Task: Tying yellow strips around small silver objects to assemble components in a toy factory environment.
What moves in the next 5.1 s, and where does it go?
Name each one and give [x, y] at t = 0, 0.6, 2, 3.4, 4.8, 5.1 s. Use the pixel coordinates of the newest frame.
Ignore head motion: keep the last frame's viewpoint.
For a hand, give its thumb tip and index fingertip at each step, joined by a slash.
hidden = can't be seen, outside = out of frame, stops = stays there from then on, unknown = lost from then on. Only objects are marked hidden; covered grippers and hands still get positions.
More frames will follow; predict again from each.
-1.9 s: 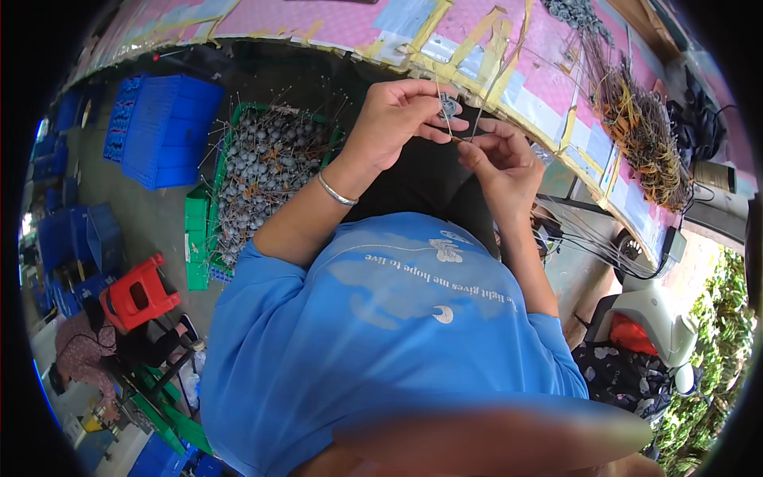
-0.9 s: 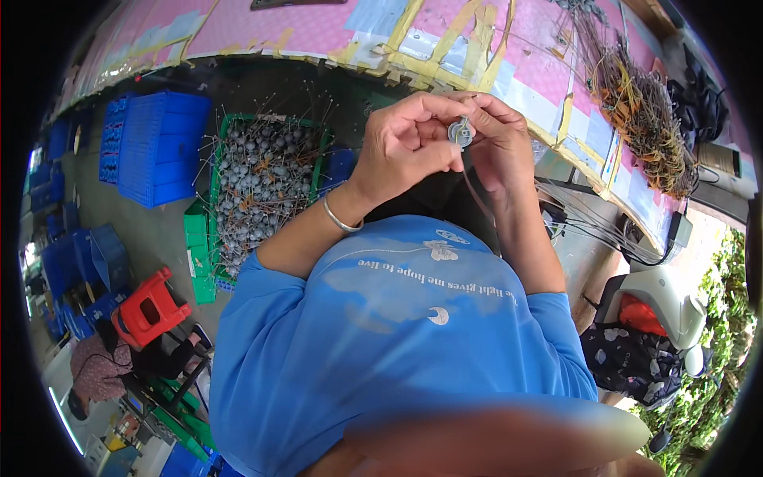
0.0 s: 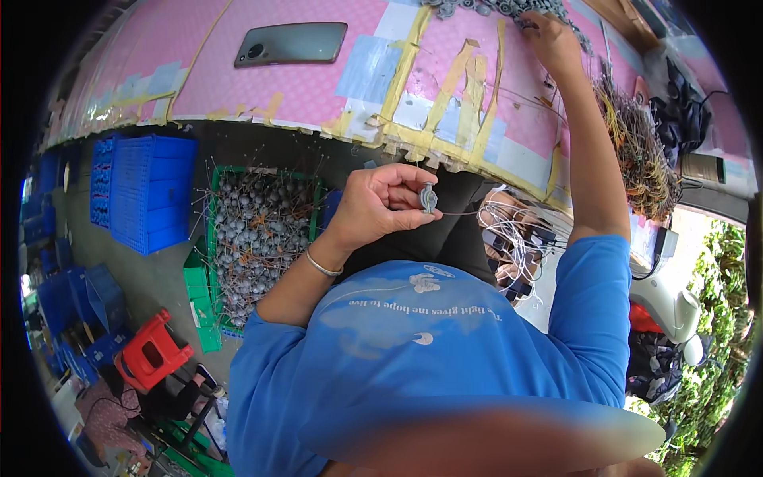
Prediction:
grey plastic half-shell: [428, 198] [422, 178] [465, 187] [386, 225] hidden hidden
thin steel cable with brass tip: [463, 213] [463, 193] hidden [403, 239] hidden hidden
grey domed plastic cap: [526, 24] [493, 47] [471, 186] [394, 221] hidden hidden
left hand: [428, 217]/[431, 182] [425, 198]/[422, 161] [462, 200]/[470, 166] [382, 231]/[379, 217] [451, 14]/[457, 14] [436, 121]/[429, 93]
right hand: [526, 26]/[524, 15] [496, 52]/[500, 42] [484, 184]/[462, 171] [425, 198]/[407, 187] [535, 131]/[532, 119] [540, 89]/[538, 94]

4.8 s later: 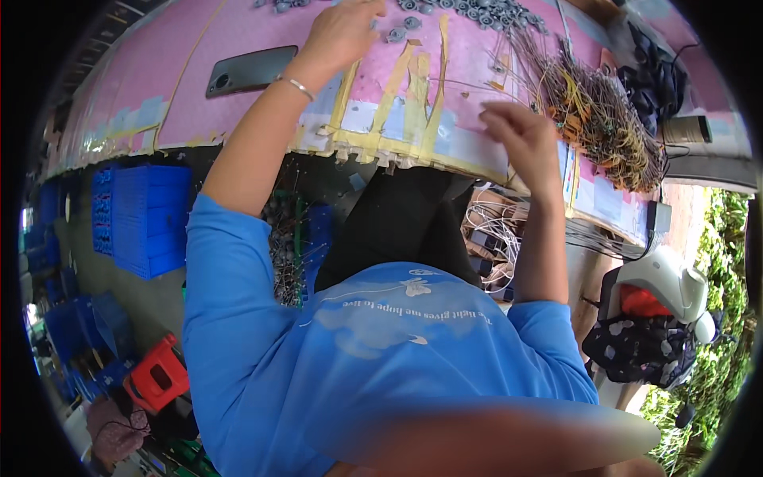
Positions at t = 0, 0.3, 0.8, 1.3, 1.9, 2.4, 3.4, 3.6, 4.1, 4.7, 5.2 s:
grey plastic half-shell: hidden [371, 111] [376, 175] [396, 178] [403, 196] [410, 209] [396, 196] [393, 197] [392, 216] [384, 189] [384, 190]
thin steel cable with brass tip: [467, 85] [469, 84] [413, 130] [436, 173] [430, 245] [434, 261] [426, 249] [422, 247] [424, 265] [427, 221] [417, 215]
grey domed plastic cap: hidden hidden hidden hidden hidden hidden hidden hidden hidden [421, 72] [392, 188]
left hand: [387, 20]/[395, 19] [384, 124]/[377, 98] [384, 184]/[388, 168] [393, 188]/[400, 160] [390, 190]/[405, 177] [405, 197]/[416, 191] [397, 215]/[399, 178] [394, 217]/[397, 179] [396, 236]/[396, 200] [391, 209]/[382, 172] [390, 210]/[382, 172]
right hand: [489, 118]/[487, 107] [491, 76]/[492, 82] [435, 162]/[426, 164] [421, 197]/[407, 199] [418, 190]/[409, 177] [429, 174]/[415, 173] [496, 22]/[500, 20] [477, 24]/[481, 19] [474, 23]/[480, 20] [431, 79]/[432, 64] [406, 200]/[398, 178]

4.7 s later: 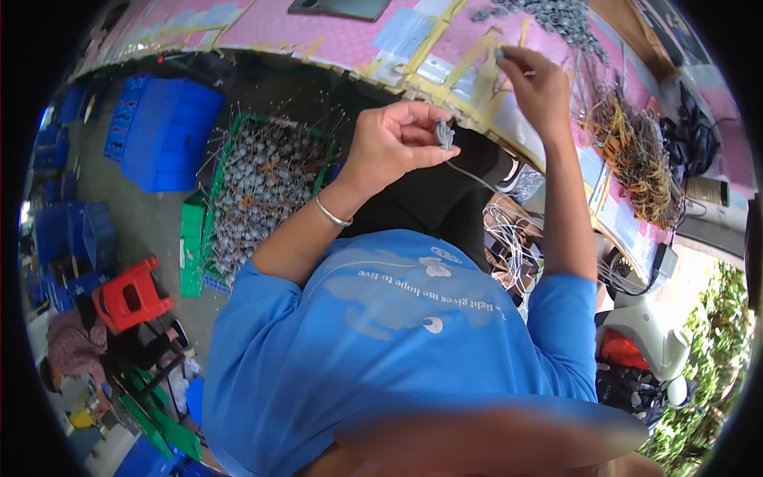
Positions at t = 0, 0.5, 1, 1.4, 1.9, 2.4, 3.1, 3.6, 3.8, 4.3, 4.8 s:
grey plastic half-shell: [444, 135] [444, 136] [453, 132] [467, 135] [448, 136] [276, 132] hidden hidden hidden hidden hidden
thin steel cable with brass tip: [475, 178] [467, 168] [465, 168] [464, 169] [463, 169] [327, 167] hidden hidden hidden hidden hidden
grey domed plastic cap: [500, 55] [455, 133] [462, 131] [472, 135] [455, 133] [279, 130] hidden hidden hidden hidden hidden
grey plastic half-shell: hidden hidden hidden hidden hidden hidden hidden [481, 34] [439, 61] [466, 126] [459, 124]
thin steel cable with brass tip: hidden hidden hidden hidden hidden hidden hidden [531, 102] [530, 98] [494, 89] [491, 123]
left hand: [445, 155]/[447, 119] [443, 156]/[447, 119] [452, 148]/[461, 118] [466, 155]/[471, 117] [443, 149]/[442, 131] [270, 142]/[261, 127] [468, 6]/[473, 3] [482, 45]/[489, 32] [448, 71]/[453, 55] [462, 131]/[470, 113] [455, 123]/[466, 110]
right hand: [507, 63]/[510, 52] [464, 148]/[463, 126] [471, 137]/[468, 125] [486, 129]/[467, 120] [491, 127]/[486, 119] [452, 142]/[443, 133] [444, 162]/[439, 158] [555, 76]/[563, 84] [559, 76]/[567, 82] [496, 127]/[490, 128] [475, 156]/[469, 153]

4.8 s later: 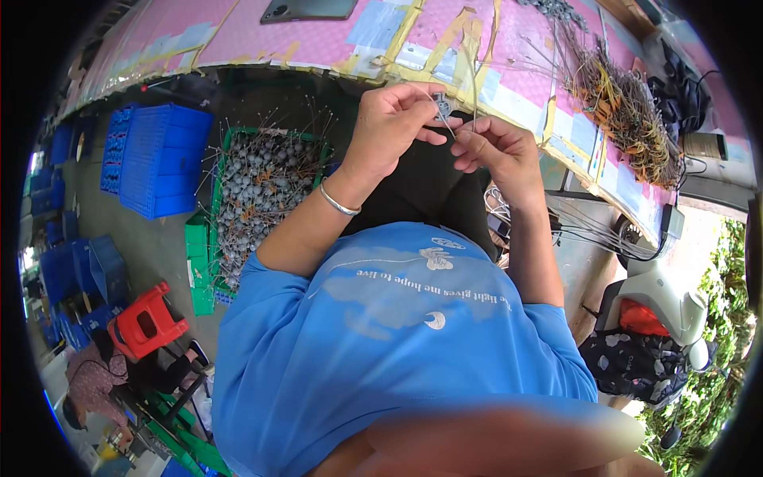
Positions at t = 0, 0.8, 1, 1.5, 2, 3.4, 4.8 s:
grey plastic half-shell: [442, 107] [457, 144] [464, 135] [430, 130] [437, 140] [429, 125] [438, 118]
thin steel cable with brass tip: [475, 101] [493, 171] [499, 164] [483, 173] [469, 192] [456, 152] [440, 164]
grey domed plastic cap: hidden hidden hidden hidden [519, 9] [439, 122] [445, 114]
left hand: [437, 106]/[447, 92] [453, 128]/[463, 126] [459, 140]/[468, 122] [431, 150]/[436, 114] [438, 159]/[444, 129] [432, 136]/[431, 104] [433, 132]/[426, 116]
right hand: [463, 137]/[457, 135] [481, 116]/[470, 114] [478, 112]/[468, 110] [474, 48]/[468, 38] [523, 7]/[523, 2] [447, 130]/[443, 114] [466, 115]/[457, 101]

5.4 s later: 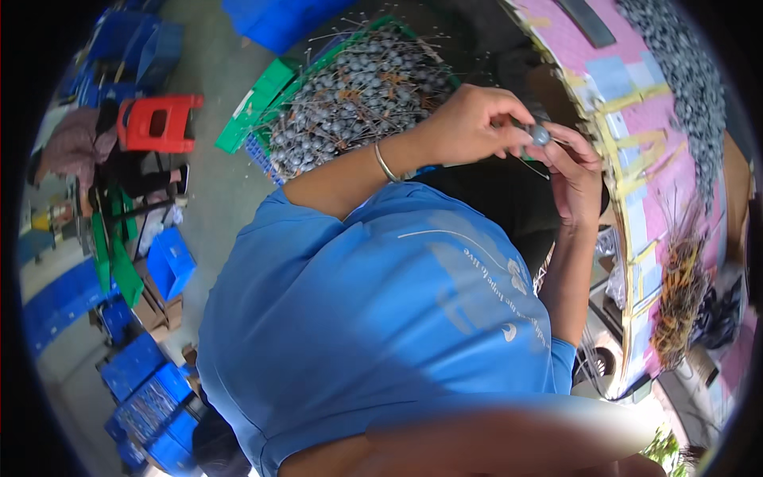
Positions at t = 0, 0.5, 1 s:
left hand: [521, 138]/[527, 126] [432, 16]/[427, 4] [669, 110]/[673, 106]
right hand: [548, 151]/[545, 126] [519, 157]/[514, 141] [625, 239]/[628, 225]

